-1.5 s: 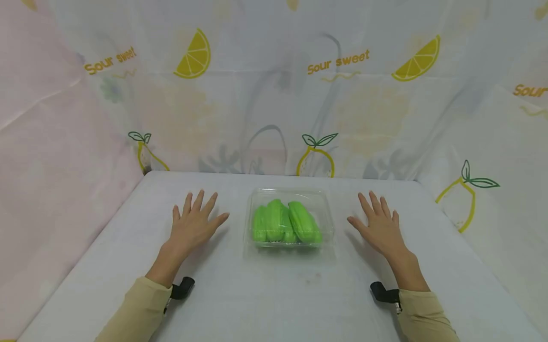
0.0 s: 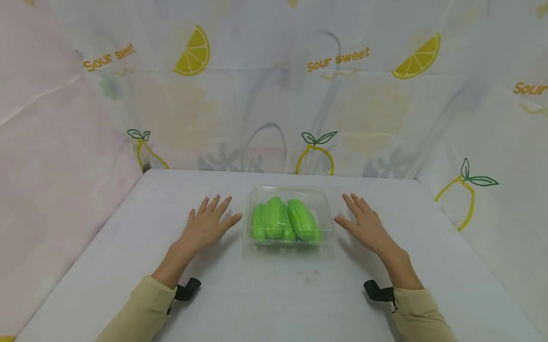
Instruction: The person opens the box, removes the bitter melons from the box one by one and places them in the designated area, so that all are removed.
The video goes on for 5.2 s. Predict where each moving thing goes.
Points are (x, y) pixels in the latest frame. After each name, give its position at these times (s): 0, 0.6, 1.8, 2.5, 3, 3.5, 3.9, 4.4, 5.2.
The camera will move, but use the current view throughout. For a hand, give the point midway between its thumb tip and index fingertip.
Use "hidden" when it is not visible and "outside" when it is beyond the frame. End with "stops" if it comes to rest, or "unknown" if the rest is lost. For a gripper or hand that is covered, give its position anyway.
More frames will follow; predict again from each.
left hand: (229, 206) (235, 210) (240, 210) (241, 211) (242, 212) (243, 212) (243, 212) (243, 213) (243, 218)
right hand: (336, 206) (332, 208) (328, 212) (326, 214) (326, 214) (326, 214) (326, 216) (325, 219) (326, 222)

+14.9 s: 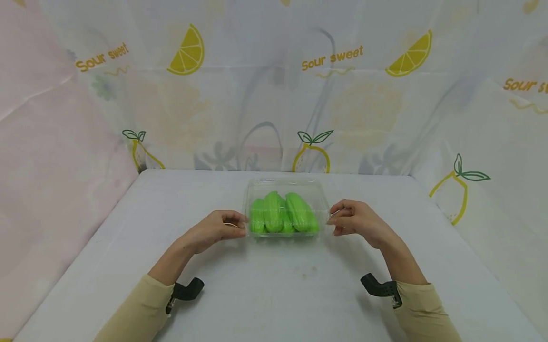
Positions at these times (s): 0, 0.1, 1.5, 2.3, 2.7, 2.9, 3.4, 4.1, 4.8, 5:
left hand: (242, 228) (242, 228) (238, 212) (240, 219) (240, 223) (239, 224) (239, 225) (240, 225) stops
right hand: (326, 218) (325, 218) (327, 209) (331, 202) (332, 198) (332, 196) (333, 189) (330, 183) stops

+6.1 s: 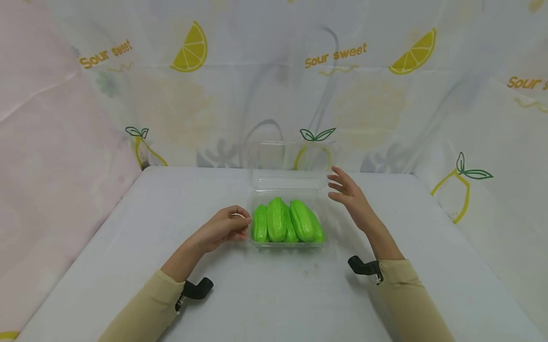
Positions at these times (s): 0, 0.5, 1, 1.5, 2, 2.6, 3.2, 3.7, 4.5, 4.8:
right hand: (327, 180) (326, 182) (325, 182) (324, 185) (322, 188) (321, 193) (320, 195) (325, 191) (313, 197) (306, 202)

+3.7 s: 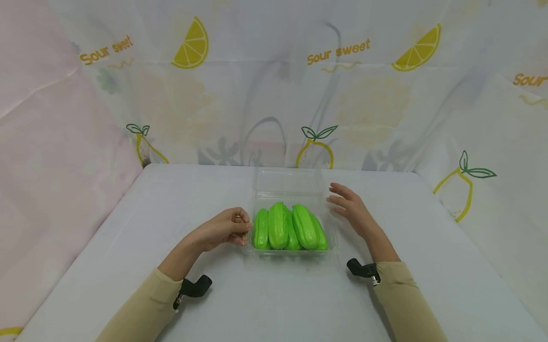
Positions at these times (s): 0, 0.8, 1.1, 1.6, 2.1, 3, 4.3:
green bitter melon: (305, 226) (305, 226) (305, 226) (305, 226) (303, 226) (303, 227) (310, 204)
right hand: (327, 190) (315, 196) (308, 200) (297, 215) (293, 224) (296, 226) (305, 204)

